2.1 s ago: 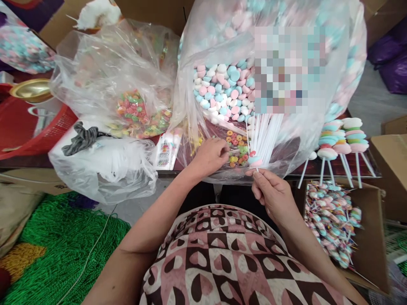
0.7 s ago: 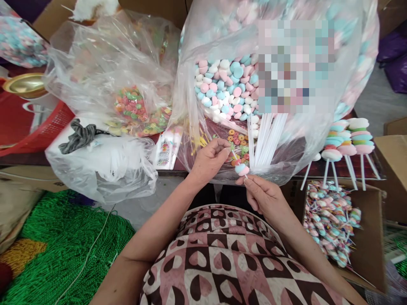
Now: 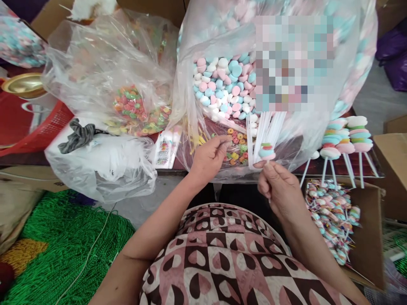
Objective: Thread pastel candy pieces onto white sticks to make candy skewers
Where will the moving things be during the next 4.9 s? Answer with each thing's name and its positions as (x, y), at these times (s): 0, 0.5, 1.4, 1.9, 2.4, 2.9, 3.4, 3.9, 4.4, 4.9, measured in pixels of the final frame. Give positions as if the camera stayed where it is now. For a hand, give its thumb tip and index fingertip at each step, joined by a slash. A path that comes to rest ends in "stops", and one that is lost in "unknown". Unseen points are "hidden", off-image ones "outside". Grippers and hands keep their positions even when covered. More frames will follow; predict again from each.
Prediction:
pastel candy skewer: (266, 153) (258, 155) (254, 158) (253, 162) (252, 163) (266, 146) (260, 135) (255, 122) (249, 110) (248, 117)
green candy ring: (266, 147) (258, 150) hidden hidden hidden hidden hidden hidden hidden hidden
pink candy piece: hidden hidden hidden hidden hidden hidden (214, 126) (210, 134) (224, 131) (232, 146)
left hand: (229, 147)/(235, 145) (233, 156)/(230, 156) (222, 134)/(219, 137) (232, 113)/(233, 113) (232, 112)/(232, 112) (231, 111)/(231, 114) (220, 119)/(218, 122) (215, 130)/(213, 130) (224, 131)/(222, 130) (232, 145)/(232, 137)
right hand: (261, 163)/(253, 167) (257, 165)/(250, 172) (253, 167)/(246, 174) (255, 170)/(242, 176) (254, 171)/(241, 177) (261, 157)/(250, 161) (236, 115)/(234, 124) (233, 122)/(232, 123) (231, 126)/(234, 132) (233, 132)/(237, 143)

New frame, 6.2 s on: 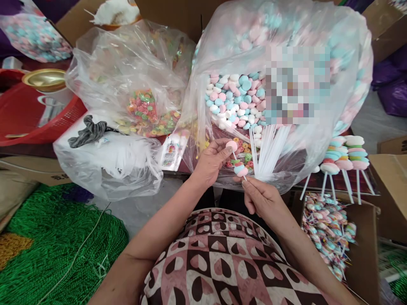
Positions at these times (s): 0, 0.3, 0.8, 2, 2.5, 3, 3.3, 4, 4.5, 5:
pastel candy skewer: (240, 169) (241, 170) (238, 171) (239, 170) (238, 169) (233, 162) (231, 163) (286, 151) (273, 156) (249, 163)
pink candy piece: (231, 147) (233, 151) (227, 150) (237, 156) (231, 155) (229, 156) (227, 155) (285, 141) (271, 148) (245, 155)
left hand: (236, 146)/(231, 142) (240, 153)/(234, 148) (232, 148)/(225, 146) (237, 156)/(235, 154) (239, 154)/(240, 153) (233, 152)/(237, 151) (228, 151)/(232, 147) (235, 144)/(238, 142) (235, 147)/(236, 146) (229, 141)/(230, 137)
right hand: (242, 180)/(231, 182) (243, 179)/(231, 182) (241, 181)/(228, 182) (237, 178)/(226, 182) (239, 178)/(229, 182) (232, 166)/(234, 181) (233, 172)/(229, 180) (288, 161)/(279, 166) (274, 167)/(265, 171) (254, 174)/(245, 178)

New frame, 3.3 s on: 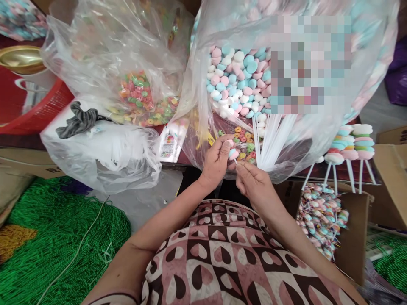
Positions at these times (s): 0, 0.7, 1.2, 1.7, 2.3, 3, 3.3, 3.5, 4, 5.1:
pastel candy skewer: (233, 153) (294, 140) (278, 146) (252, 153) (245, 156) (243, 157) (245, 157) (242, 155) (242, 154) (249, 147)
pink candy piece: (229, 145) (293, 129) (277, 136) (249, 145) (241, 148) (240, 149) (241, 149) (239, 147) (238, 146) (248, 142)
orange candy ring: hidden hidden hidden (228, 126) (232, 132) (235, 136) (236, 142) (236, 141) (235, 140) (248, 134)
left hand: (230, 141)/(234, 136) (237, 133)/(240, 131) (236, 137)/(238, 136) (231, 130)/(232, 126) (233, 132)/(233, 128) (233, 136)/(236, 132) (234, 138)/(240, 137) (235, 137)/(239, 135) (231, 131)/(232, 129) (251, 131)/(255, 131)
right hand: (235, 163)/(231, 171) (295, 151)/(284, 156) (279, 157)/(269, 162) (257, 164)/(247, 169) (248, 167)/(238, 170) (246, 168)/(237, 171) (248, 168)/(239, 173) (245, 167)/(237, 170) (246, 166)/(237, 169) (250, 157)/(240, 162)

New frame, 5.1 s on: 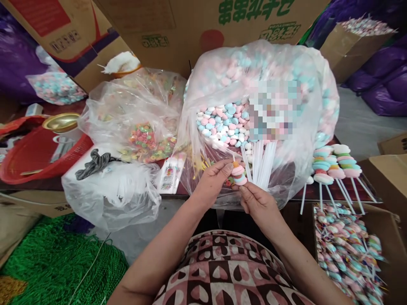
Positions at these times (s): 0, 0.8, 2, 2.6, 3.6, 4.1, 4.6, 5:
pastel candy skewer: (239, 175) (263, 172) (260, 163) (239, 147) (246, 155) (239, 182) (235, 186) (233, 187)
pink candy piece: (238, 171) (262, 166) (258, 157) (238, 141) (244, 149) (235, 177) (231, 181) (230, 181)
orange candy ring: (236, 164) (261, 159) (256, 150) (235, 135) (242, 142) (231, 171) (228, 175) hidden
pink and white candy piece: hidden hidden (227, 147) (227, 159) (224, 169) (225, 166) (224, 168) (227, 172)
left hand: (235, 164)/(241, 162) (216, 149)/(217, 147) (227, 149)/(227, 148) (232, 159)/(230, 160) (231, 167)/(228, 164) (225, 163)/(227, 160) (226, 168)/(227, 162) (226, 169)/(230, 166)
right hand: (240, 185)/(234, 190) (263, 186)/(255, 189) (257, 178)/(251, 180) (234, 161)/(234, 163) (247, 174)/(240, 173) (248, 199)/(239, 199) (243, 201)/(234, 201) (239, 201)/(231, 202)

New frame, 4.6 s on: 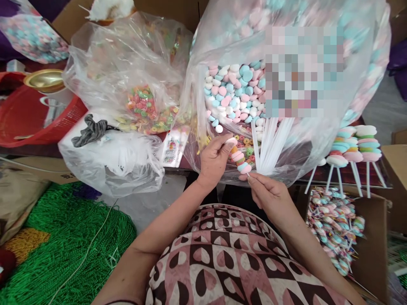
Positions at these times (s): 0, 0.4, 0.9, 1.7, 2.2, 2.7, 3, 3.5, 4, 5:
pastel candy skewer: (241, 163) (239, 163) (234, 156) (374, 142) (364, 149) stops
pink candy piece: (237, 157) (236, 157) (234, 152) (381, 133) hidden hidden hidden hidden hidden hidden
pink and white candy piece: (231, 142) (234, 147) (232, 144) (383, 120) hidden hidden hidden hidden hidden hidden
white stick: hidden hidden hidden hidden hidden (254, 138) (253, 137) (249, 138) (244, 144) (237, 141)
left hand: (234, 142)/(235, 136) (234, 144)/(238, 142) (230, 144)/(234, 141) (228, 141)/(230, 135) (223, 142)/(226, 138) (223, 145)/(228, 142) (224, 147)/(230, 143) (225, 147)/(231, 144) (225, 147)/(231, 143) (226, 135)/(230, 127)
right hand: (248, 177)/(238, 177) (244, 176)/(234, 178) (237, 169)/(228, 172) (374, 164)/(365, 159) (373, 161)/(371, 144) (251, 155)/(258, 152) (255, 152)/(257, 154) (250, 153)/(255, 156) (258, 146)/(259, 148) (242, 150)/(237, 145)

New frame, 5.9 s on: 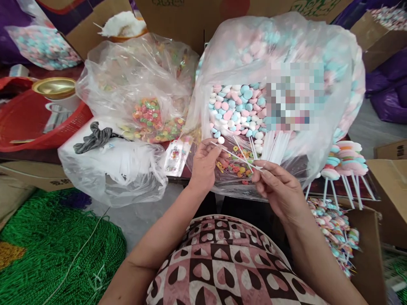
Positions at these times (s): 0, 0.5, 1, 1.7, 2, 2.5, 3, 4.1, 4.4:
white stick: (238, 158) (254, 160) (297, 164) (290, 191) (286, 191) (276, 195) (272, 194) (269, 183) (266, 179)
white candy piece: hidden hidden hidden hidden hidden hidden hidden (237, 143) (250, 158)
left hand: (224, 145)/(217, 143) (227, 148)/(220, 144) (232, 149)/(237, 146) (261, 158)/(265, 153) (239, 146)/(243, 145) (242, 148)/(240, 149) (233, 144)/(234, 147) (239, 139)/(236, 139) (255, 155)/(248, 154)
right hand: (259, 172)/(253, 163) (266, 166)/(261, 160) (303, 158)/(290, 162) (289, 169)/(279, 159) (280, 171)/(274, 161) (267, 169)/(257, 165) (262, 171)/(253, 162) (261, 163)/(253, 156) (255, 157)/(251, 157)

